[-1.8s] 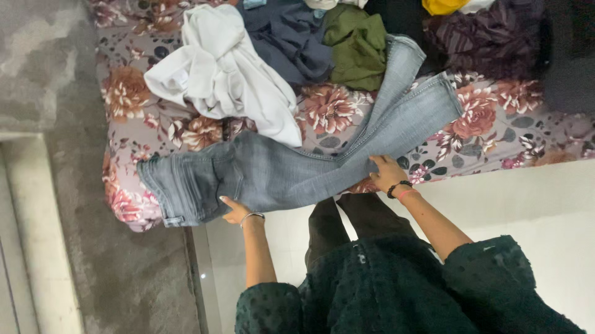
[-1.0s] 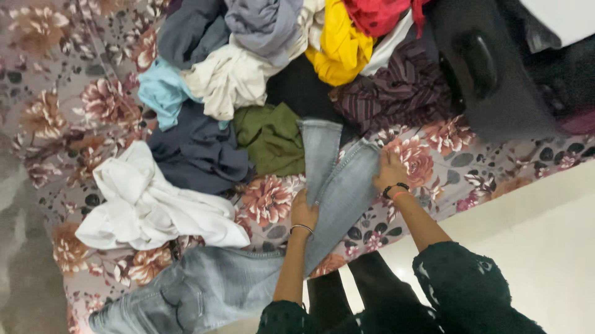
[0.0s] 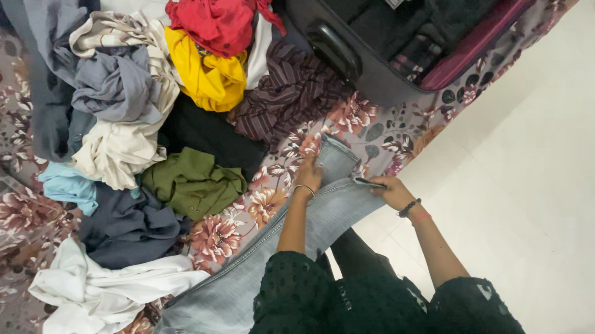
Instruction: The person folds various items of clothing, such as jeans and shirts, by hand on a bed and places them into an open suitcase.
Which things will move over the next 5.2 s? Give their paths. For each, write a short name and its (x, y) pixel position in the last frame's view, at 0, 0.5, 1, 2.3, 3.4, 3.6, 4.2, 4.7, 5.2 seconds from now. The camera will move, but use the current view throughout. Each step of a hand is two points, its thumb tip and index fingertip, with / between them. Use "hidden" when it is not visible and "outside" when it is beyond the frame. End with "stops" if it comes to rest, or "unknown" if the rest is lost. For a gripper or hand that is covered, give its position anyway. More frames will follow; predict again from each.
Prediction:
grey denim jeans: (271, 252) (260, 267) (257, 268) (249, 258) (275, 233) (272, 241) (282, 245) (260, 254) (240, 276)
left hand: (323, 168)/(313, 149) (308, 186)/(307, 185) (310, 193)/(305, 187) (294, 201)/(290, 189) (275, 242)/(264, 216) (270, 258)/(256, 236) outside outside outside
right hand: (374, 193)/(368, 183) (344, 162)/(343, 153) (380, 174)/(378, 168) (400, 145)/(415, 129) (346, 186)/(329, 175) (366, 164)/(366, 142) (271, 300)/(263, 279) (260, 304)/(253, 291) (232, 292)/(227, 280)

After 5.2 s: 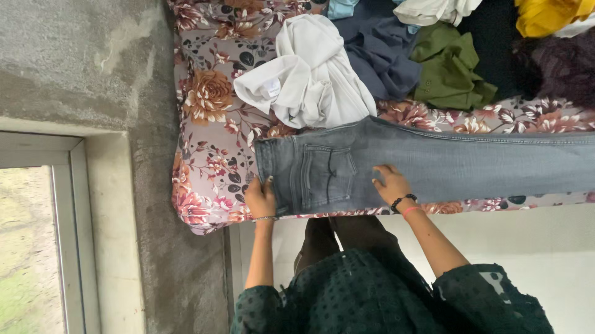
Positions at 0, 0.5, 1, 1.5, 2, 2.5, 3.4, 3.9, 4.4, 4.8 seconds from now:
grey denim jeans: (432, 169) (422, 163) (412, 169) (411, 173) (410, 167) (409, 165) (404, 158) (403, 163) (421, 159) (433, 159)
left hand: (269, 178)/(263, 185) (281, 196)/(269, 199) (254, 197)/(248, 205) (275, 195)/(265, 173) (270, 161)/(255, 139) (265, 168)/(254, 152) (326, 185)/(336, 170) (345, 178)/(346, 160) (455, 186)/(463, 166) (474, 182)/(477, 164)
right hand: (374, 180)/(375, 168) (376, 211)/(374, 198) (375, 215)/(372, 201) (377, 217)/(374, 201) (362, 176)/(358, 161) (341, 142)/(336, 142) (390, 207)/(391, 190) (435, 204)/(436, 186) (516, 180)/(528, 165) (554, 165)/(565, 153)

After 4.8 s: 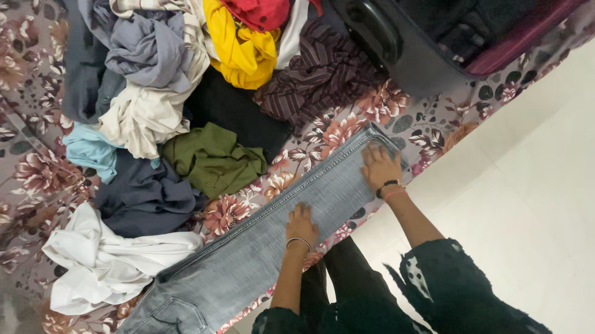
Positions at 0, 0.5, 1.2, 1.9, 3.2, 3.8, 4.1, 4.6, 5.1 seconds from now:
grey denim jeans: (262, 241) (262, 239) (259, 241) (214, 279) (183, 324) (185, 317) (189, 313) (189, 313) (197, 315)
left hand: (315, 228)/(309, 208) (319, 220)/(311, 199) (328, 215)/(316, 198) (306, 216)/(301, 212) outside outside outside outside outside
right hand: (364, 168)/(365, 150) (367, 140)/(364, 135) (374, 152)/(383, 141) (299, 231)/(298, 215) outside outside/(216, 325) (242, 296)/(234, 280) (260, 265)/(267, 240) (255, 264)/(257, 255)

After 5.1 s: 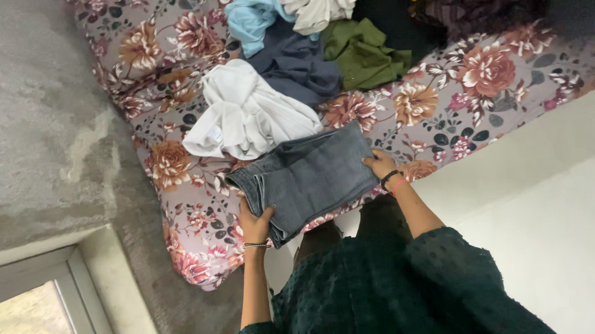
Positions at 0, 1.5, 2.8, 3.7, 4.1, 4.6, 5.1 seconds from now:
grey denim jeans: (307, 181) (417, 117) (420, 104) (425, 114) (455, 97) (447, 104) (432, 114)
left hand: (271, 207)/(251, 190) (360, 176)/(329, 154) (365, 143)/(353, 143) (400, 140)/(372, 126) (441, 140)/(414, 111) (421, 115)/(408, 96) (421, 152)/(411, 136)
right hand: (363, 160)/(362, 156) (428, 89)/(423, 76) (409, 154)/(393, 130) (398, 148)/(394, 130) (410, 132)/(407, 124) (447, 117)/(442, 110) (463, 105)/(465, 96)

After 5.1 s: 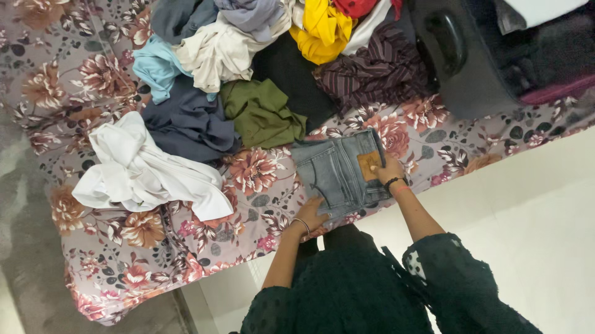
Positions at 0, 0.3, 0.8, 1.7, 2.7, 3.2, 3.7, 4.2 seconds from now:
grey denim jeans: (342, 176) (341, 176) (339, 177) (346, 169) (327, 184) (321, 189) stops
left hand: (327, 216)/(322, 197) (326, 219)/(321, 200) (319, 220)/(317, 203) (309, 185)/(324, 185) (295, 207)/(289, 213) (285, 208)/(277, 197) (313, 173)/(306, 150) (308, 186)/(296, 163)
right hand: (372, 168)/(377, 158) (375, 167)/(381, 156) (373, 168)/(384, 157) (357, 202)/(349, 177) (347, 230)/(352, 228) (342, 227)/(355, 220) (323, 177)/(333, 156) (345, 186)/(364, 173)

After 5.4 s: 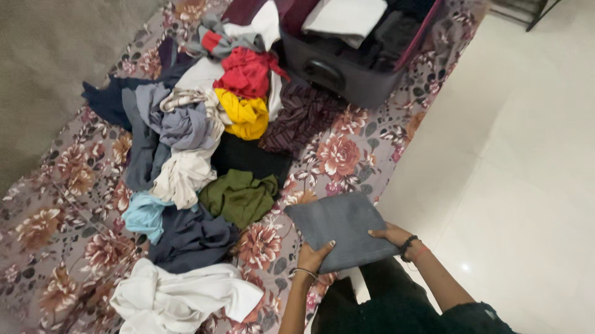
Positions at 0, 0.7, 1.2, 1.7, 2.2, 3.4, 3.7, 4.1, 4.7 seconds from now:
grey denim jeans: (342, 230) (436, 136) (436, 68) (413, 24) (383, 15) (353, 25) (372, 31) (382, 15) (410, 0)
left hand: (332, 244)/(325, 238) (434, 157)/(408, 149) (438, 85)/(412, 83) (419, 37)/(394, 42) (396, 23)/(370, 38) (363, 36)/(344, 49) (384, 43)/(364, 55) (384, 30)/(362, 31) outside/(379, 5)
right hand: (370, 232)/(369, 226) (478, 140)/(468, 132) (479, 71)/(468, 67) (451, 16)/(439, 16) (415, 1)/(402, 4) (380, 10)/(370, 13) (400, 13)/(387, 14) outside/(398, 7) (427, 14)/(430, 16)

